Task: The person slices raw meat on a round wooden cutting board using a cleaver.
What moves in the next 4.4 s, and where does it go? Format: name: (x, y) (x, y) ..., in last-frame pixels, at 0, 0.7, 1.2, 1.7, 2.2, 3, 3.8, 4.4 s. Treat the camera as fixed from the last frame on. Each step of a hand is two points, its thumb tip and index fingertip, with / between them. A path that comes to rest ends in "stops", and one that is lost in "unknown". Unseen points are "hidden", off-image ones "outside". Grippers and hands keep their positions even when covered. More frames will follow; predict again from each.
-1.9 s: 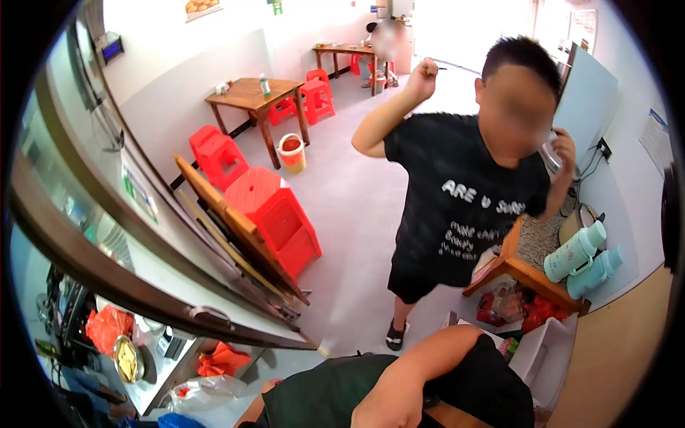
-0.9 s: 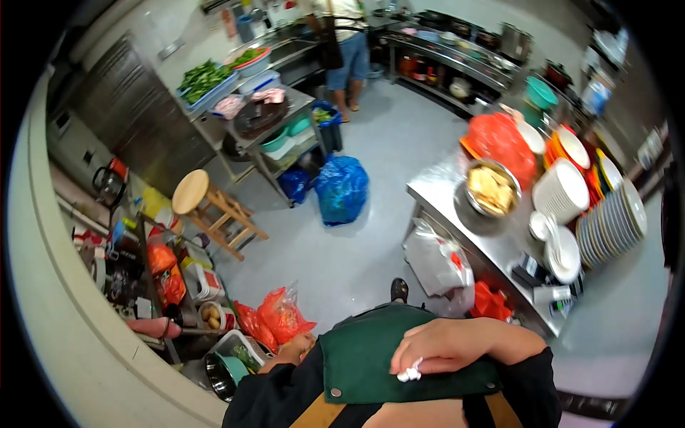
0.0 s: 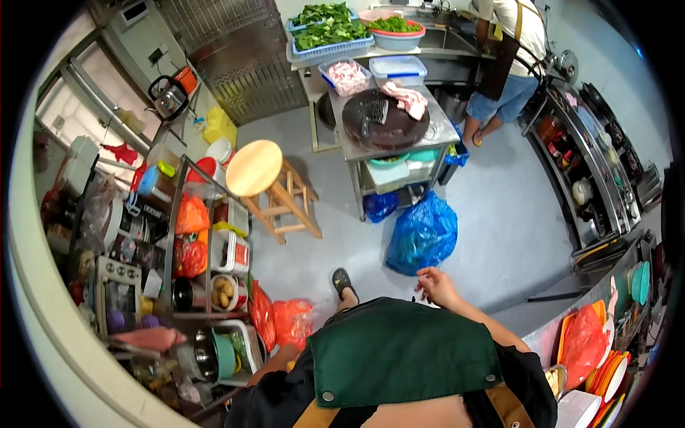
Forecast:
crumpled white tissue: hidden (438, 176) (461, 102) (452, 99) (452, 99) hidden hidden hidden
dark metal cleaver: (375, 113) (375, 113) (375, 113) (377, 116) (393, 130) (373, 128) (364, 118) (374, 117)
long strip of raw pork belly: (407, 98) (407, 98) (407, 98) (412, 101) (411, 98) (388, 97) (382, 98) (382, 97)
left hand: (299, 350)/(300, 347) (261, 242)/(261, 239) (275, 135)/(276, 134) (405, 99)/(409, 89) (404, 101)/(413, 96) (370, 117)/(379, 113) (365, 121)/(376, 114) (366, 118)/(373, 112)
right hand: (419, 278)/(418, 277) (433, 176)/(437, 174) (461, 105)/(470, 109) (364, 130)/(369, 123) (389, 142)/(397, 143) (363, 130)/(372, 132) (348, 122)/(353, 126) (359, 121)/(364, 124)

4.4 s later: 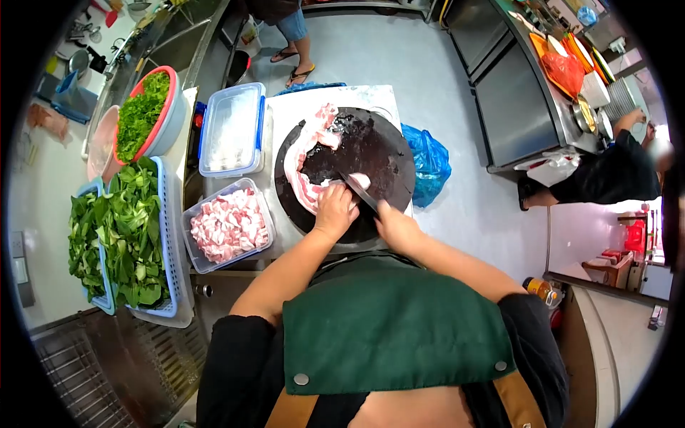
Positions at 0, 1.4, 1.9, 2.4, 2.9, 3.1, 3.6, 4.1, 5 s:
dark metal cleaver: (361, 193) (430, 190) (406, 196) (391, 205) (381, 207) (381, 211) (375, 205) (372, 200) (375, 198)
long strip of raw pork belly: (300, 171) (306, 170) (309, 163) (316, 175) (313, 178) (315, 179) (309, 180) stops
small pale meat scrap: (361, 180) (307, 70) hidden hidden hidden hidden hidden hidden hidden
left hand: (354, 207)/(351, 193) (319, 82)/(307, 79) (311, 222)/(322, 192) (339, 223)/(341, 198) (353, 209)/(356, 196) (353, 209)/(358, 197) (357, 213)/(358, 200) stops
right hand: (378, 219)/(381, 212) (434, 219)/(439, 212) (420, 229)/(425, 217) (410, 242)/(414, 228) (404, 238)/(405, 230) (405, 234)/(405, 225) (395, 232)/(399, 220) (391, 225)/(401, 221) (384, 215)/(395, 214)

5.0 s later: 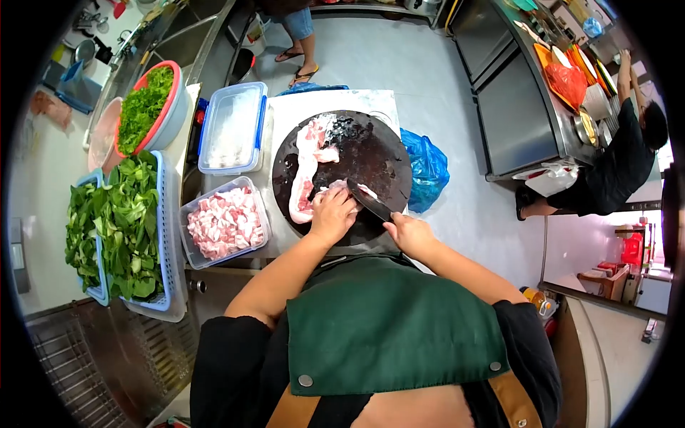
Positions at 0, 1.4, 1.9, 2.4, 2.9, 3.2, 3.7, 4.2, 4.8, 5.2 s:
dark metal cleaver: (370, 202) (345, 179) (377, 209) (386, 205) (339, 170) (370, 201) (367, 203) (392, 193) (429, 196) (431, 200)
long strip of raw pork belly: (304, 181) (300, 180) (298, 181) (303, 181) (310, 182) (304, 182) (297, 187) (279, 256) stops
handful of raw pork slices: (368, 192) (368, 192) (368, 192) (368, 192) (368, 192) (368, 192) (368, 192) (371, 206) (327, 204) (284, 202)
left hand: (354, 212)/(356, 203) (352, 214)/(357, 203) (352, 214)/(358, 202) (351, 216)/(355, 207) (352, 215)/(358, 203) (353, 214)/(358, 202) (351, 219)/(355, 209) (364, 188)/(363, 172) (376, 185)/(378, 182) (322, 163)/(315, 155)
right hand: (379, 220)/(390, 219) (368, 196)/(375, 197) (391, 222)/(398, 224) (399, 223)/(406, 226) (360, 181)/(366, 185) (385, 214)/(392, 217) (384, 216)/(395, 218) (408, 209)/(403, 220) (445, 225)/(428, 235) (449, 226)/(429, 240)

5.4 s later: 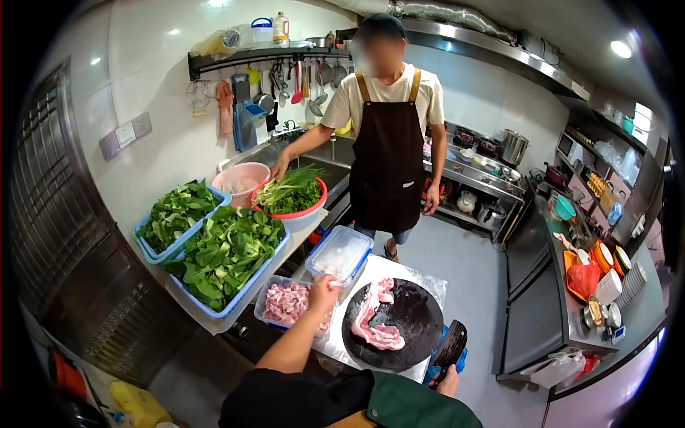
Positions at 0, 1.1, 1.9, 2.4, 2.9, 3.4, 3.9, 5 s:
dark metal cleaver: (453, 346) (448, 347) (428, 370) (436, 381) (461, 379) (422, 378) (432, 384) (404, 347)
long strip of raw pork belly: (368, 319) (368, 319) (421, 320) (418, 319) (404, 316) (408, 320) (412, 323) (387, 303)
handful of raw pork slices: (334, 284) (280, 299) hidden hidden hidden hidden hidden hidden
left hand: (337, 287)/(335, 282) (286, 302)/(281, 295) (383, 342)/(391, 332) (379, 345)/(387, 331) (381, 346)/(388, 332) (378, 345)/(386, 332) (379, 345)/(388, 333) (390, 350)/(394, 342)
right hand: (454, 365)/(442, 371) (441, 365)/(441, 369) (433, 380)/(434, 381) (443, 388)/(444, 390) (459, 394)/(464, 392) (440, 382)/(440, 381) (449, 391)/(449, 390) (407, 363)/(416, 366)

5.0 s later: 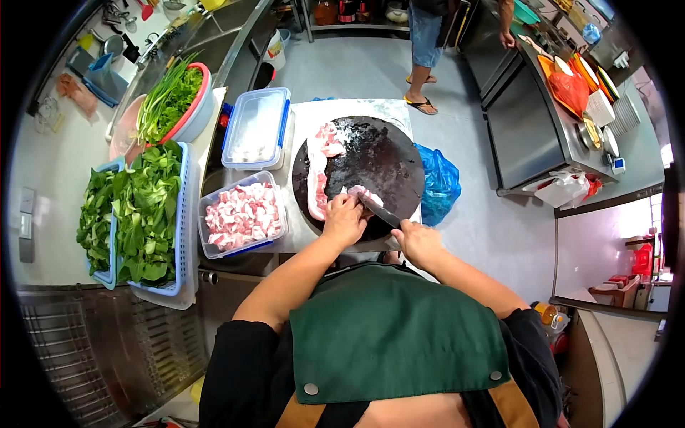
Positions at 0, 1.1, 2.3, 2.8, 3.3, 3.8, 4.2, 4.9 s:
dark metal cleaver: (380, 212) (389, 191) (375, 170) (351, 180) (365, 202) (381, 209) (389, 192) (353, 191)
right hand: (393, 234)/(406, 232) (395, 201)/(397, 203) (389, 180)/(392, 181) (373, 202)/(380, 202) (379, 215)/(392, 221) (395, 219)/(404, 220) (399, 194)/(404, 200) (368, 207)/(377, 211)

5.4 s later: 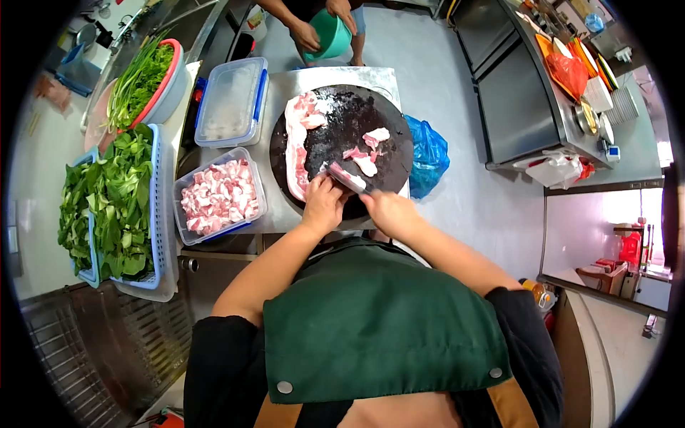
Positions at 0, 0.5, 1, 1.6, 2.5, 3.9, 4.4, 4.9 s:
dark metal cleaver: (347, 182) (361, 188) (373, 175) (357, 183) (359, 186) (366, 180) (324, 168) (342, 178)
right hand: (362, 197)/(375, 204) (377, 199)/(389, 205) (391, 192)/(399, 202) (374, 191)/(384, 201) (377, 198)/(388, 205) (384, 197)/(383, 199) (347, 182)/(355, 191) (361, 194)/(369, 201)

